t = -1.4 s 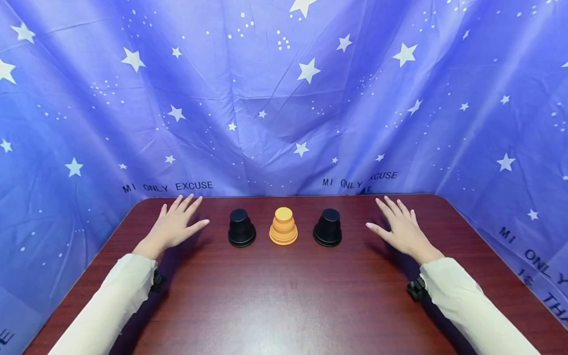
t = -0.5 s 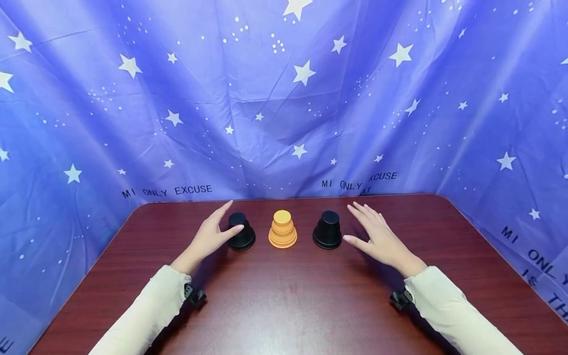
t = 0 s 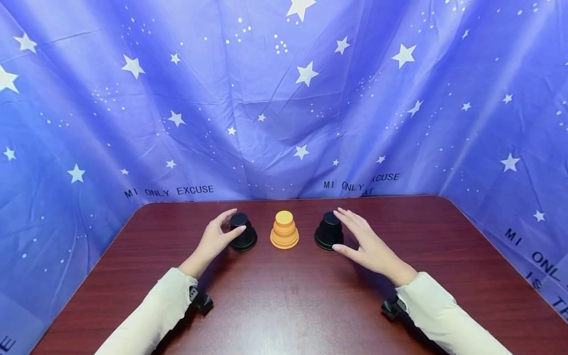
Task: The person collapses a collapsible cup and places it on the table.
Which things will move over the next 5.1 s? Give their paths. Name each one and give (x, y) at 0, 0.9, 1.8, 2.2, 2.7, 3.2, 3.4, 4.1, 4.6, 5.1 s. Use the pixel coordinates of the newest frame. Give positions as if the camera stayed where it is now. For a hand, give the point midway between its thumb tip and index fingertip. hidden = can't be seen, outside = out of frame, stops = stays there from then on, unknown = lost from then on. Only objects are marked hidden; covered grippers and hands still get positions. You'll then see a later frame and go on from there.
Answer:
black collapsible cup: (242, 232) (255, 237) (290, 238) (295, 238) (297, 233) (299, 236) (299, 241) (299, 252) stops
left hand: (244, 219) (258, 225) (291, 239) (297, 241) (294, 238) (286, 223) (291, 223) (303, 234) stops
right hand: (338, 230) (314, 245) (310, 241) (311, 237) (313, 232) (316, 231) (316, 233) (313, 239) (311, 235) (310, 234)

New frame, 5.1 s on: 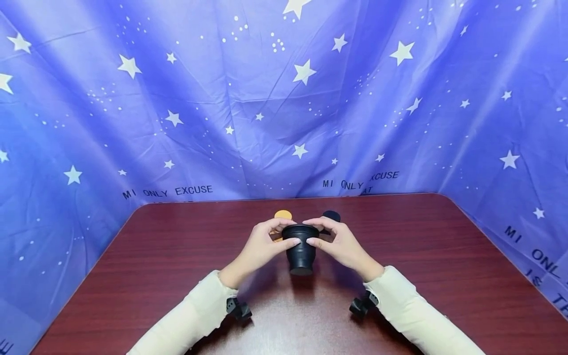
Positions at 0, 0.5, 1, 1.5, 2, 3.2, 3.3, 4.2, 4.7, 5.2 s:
black collapsible cup: (301, 248) (301, 248) (300, 245) (305, 240) (308, 236) (304, 242) (305, 243) (306, 244) (308, 241) (309, 238)
right hand: (309, 233) (311, 234) (311, 231) (315, 226) (320, 221) (314, 227) (313, 229) (313, 230) (318, 225) (320, 223)

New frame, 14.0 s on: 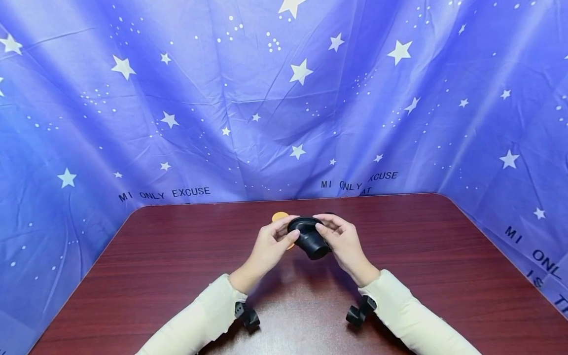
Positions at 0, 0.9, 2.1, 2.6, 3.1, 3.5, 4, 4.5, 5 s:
left hand: (304, 226) (301, 227) (304, 226) (304, 228) (304, 229) (304, 230) (308, 237) stops

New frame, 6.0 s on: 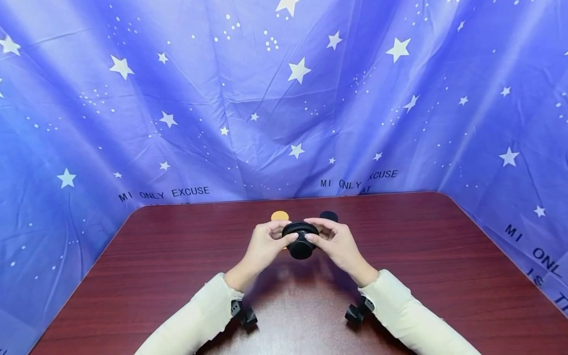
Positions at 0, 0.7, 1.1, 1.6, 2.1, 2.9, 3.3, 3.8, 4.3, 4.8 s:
black collapsible cup: (300, 240) (304, 236) (310, 229) (310, 230) (305, 228) (302, 235) (304, 230) (303, 228) (299, 231) (301, 239)
left hand: (301, 233) (303, 225) (306, 221) (306, 221) (301, 218) (301, 220) (298, 214) (301, 219) (299, 219) (303, 226)
right hand: (309, 230) (314, 225) (321, 217) (323, 216) (320, 217) (312, 227) (316, 222) (317, 223) (312, 227) (308, 229)

